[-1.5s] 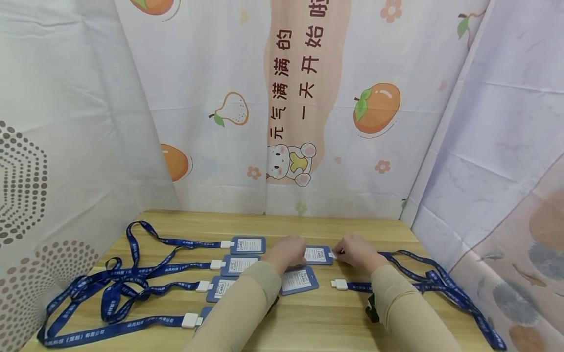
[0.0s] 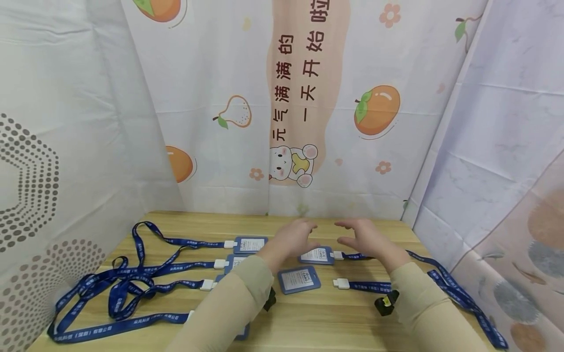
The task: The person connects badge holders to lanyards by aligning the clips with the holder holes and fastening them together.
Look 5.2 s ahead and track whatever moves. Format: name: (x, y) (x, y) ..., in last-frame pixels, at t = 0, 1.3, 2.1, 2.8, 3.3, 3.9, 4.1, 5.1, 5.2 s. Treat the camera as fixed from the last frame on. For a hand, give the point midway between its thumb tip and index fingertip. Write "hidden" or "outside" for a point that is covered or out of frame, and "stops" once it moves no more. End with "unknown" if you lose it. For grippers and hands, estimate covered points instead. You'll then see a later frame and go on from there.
blue lanyard with white clip: (386, 287) (386, 287) (386, 287) (386, 287) (420, 287) stops
left hand: (324, 237) (309, 245) (301, 257) (298, 266) (295, 273) (295, 275) (295, 276) (291, 257) (292, 253)
right hand: (342, 234) (342, 246) (344, 263) (346, 279) (346, 286) (348, 291) stops

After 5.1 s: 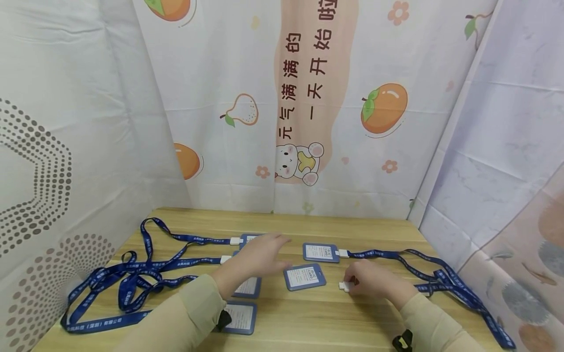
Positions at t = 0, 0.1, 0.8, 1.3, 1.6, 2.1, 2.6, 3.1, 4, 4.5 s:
left hand: (297, 255) (298, 250) (311, 257) (306, 277) (304, 285) (301, 285) (298, 289) (296, 287) (304, 290) (306, 292)

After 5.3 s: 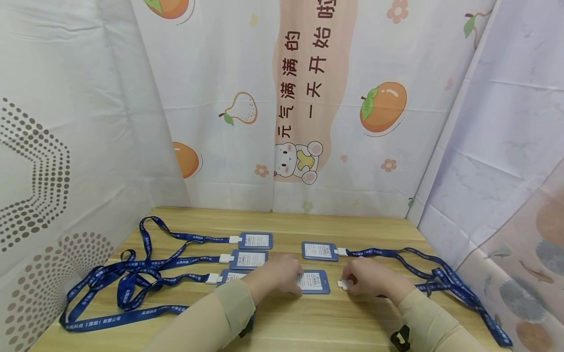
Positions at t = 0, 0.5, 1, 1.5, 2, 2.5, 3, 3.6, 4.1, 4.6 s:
blue badge holder with white card: (309, 282) (312, 283) (317, 283) (318, 284) stops

